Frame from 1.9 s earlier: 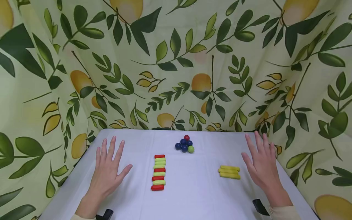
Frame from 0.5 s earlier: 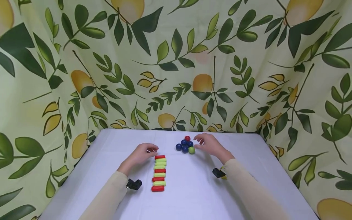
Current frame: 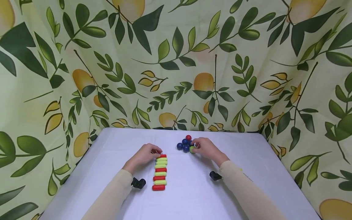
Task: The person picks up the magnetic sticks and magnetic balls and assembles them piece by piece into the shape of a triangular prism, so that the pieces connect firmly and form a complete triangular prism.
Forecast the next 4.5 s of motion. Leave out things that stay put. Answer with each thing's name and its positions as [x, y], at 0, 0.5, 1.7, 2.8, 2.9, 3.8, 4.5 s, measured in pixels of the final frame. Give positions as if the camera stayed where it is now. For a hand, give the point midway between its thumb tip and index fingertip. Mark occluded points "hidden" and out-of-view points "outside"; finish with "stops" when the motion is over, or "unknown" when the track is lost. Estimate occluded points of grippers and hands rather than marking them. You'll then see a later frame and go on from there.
short red magnetic stick: [162, 156] [162, 156] [165, 154] [179, 161] [181, 163] [184, 165] [183, 165]
green magnetic ball: [193, 149] [193, 149] [192, 162] stops
left hand: [162, 155] [162, 157] [167, 155] [181, 163] [182, 164] [185, 166] [183, 155]
right hand: [193, 150] [194, 152] [193, 165] [193, 167] stops

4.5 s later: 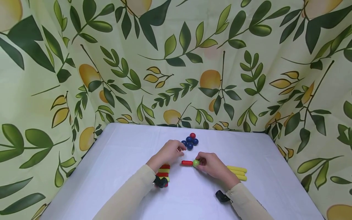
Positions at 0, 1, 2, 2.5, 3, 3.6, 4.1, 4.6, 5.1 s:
blue magnetic ball: [184, 143] [183, 144] [180, 141] [180, 146] [179, 152] [181, 160] stops
left hand: [187, 153] [186, 145] [182, 142] [183, 148] [182, 154] [183, 162] [184, 162] [171, 152] [167, 157]

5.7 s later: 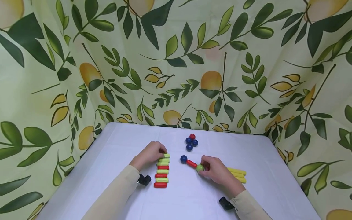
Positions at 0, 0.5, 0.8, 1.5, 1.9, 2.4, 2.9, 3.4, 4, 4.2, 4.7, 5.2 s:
short red magnetic stick: [192, 164] [193, 165] [195, 167] [194, 170] stops
green magnetic ball: [200, 169] [201, 172] [202, 175] [199, 179] [200, 180] [196, 182] [197, 182] [195, 182] stops
blue magnetic ball: [184, 159] [186, 159] [189, 160] [189, 162] [191, 162] [194, 163] stops
short light green magnetic stick: [165, 155] [166, 155] [168, 153] [174, 155] [177, 156] [183, 161] [186, 163] stops
left hand: [167, 156] [167, 157] [170, 155] [176, 157] [179, 159] [185, 164] [188, 165] [188, 167] [192, 148] [193, 148] [193, 151] [191, 152]
right hand: [201, 171] [201, 174] [202, 178] [194, 162] [192, 163] [195, 164] stops

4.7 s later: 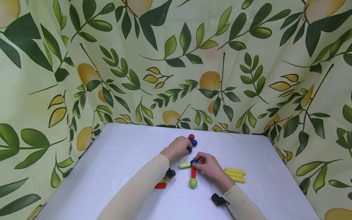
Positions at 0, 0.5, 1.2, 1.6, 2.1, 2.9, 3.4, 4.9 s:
blue magnetic ball: [194, 163] [194, 164] [196, 162] [197, 162] [197, 162] [197, 162] [197, 162] [203, 167]
short light green magnetic stick: [185, 165] [185, 165] [187, 164] [189, 163] [188, 163] [189, 164] [189, 164] [194, 164]
blue magnetic ball: [189, 150] [186, 151] [180, 145] [177, 151] [177, 161] [180, 165] [180, 165] [186, 159]
left hand: [192, 151] [190, 152] [183, 146] [180, 152] [179, 164] [182, 166] [166, 160] [164, 158]
right hand: [195, 165] [195, 165] [197, 164] [198, 164] [198, 164] [198, 164] [198, 164] [203, 168]

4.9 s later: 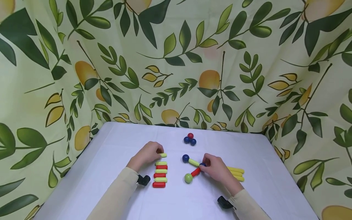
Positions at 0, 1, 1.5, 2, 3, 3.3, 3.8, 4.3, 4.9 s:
short red magnetic stick: [196, 172] [196, 173] [197, 174] [195, 175] [189, 172] [188, 170] stops
green magnetic ball: [188, 178] [188, 178] [189, 178] [185, 175] [182, 167] [181, 164] stops
blue magnetic ball: [202, 166] [204, 169] [205, 170] [205, 174] [198, 176] [196, 177] [194, 178] stops
blue magnetic ball: [185, 158] [188, 158] [189, 159] [192, 157] [196, 158] stops
short light green magnetic stick: [162, 155] [182, 161] [184, 162] [188, 162] stops
left hand: [164, 157] [184, 163] [186, 165] [188, 166] [187, 166] [186, 166] [185, 164] [174, 155] [164, 163]
right hand: [203, 167] [193, 156] [190, 158] [193, 158] [196, 158] stops

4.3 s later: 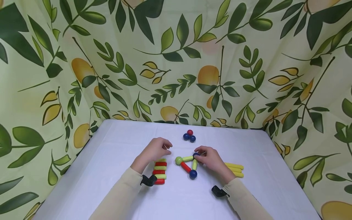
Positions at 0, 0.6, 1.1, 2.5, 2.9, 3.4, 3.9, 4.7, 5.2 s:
short light green magnetic stick: [161, 160] [161, 160] [160, 158] [184, 138] [191, 142] [194, 145] [196, 150] stops
left hand: [173, 152] [163, 160] [162, 159] [185, 141] [193, 144] [197, 148] [199, 152] [198, 152] [182, 142]

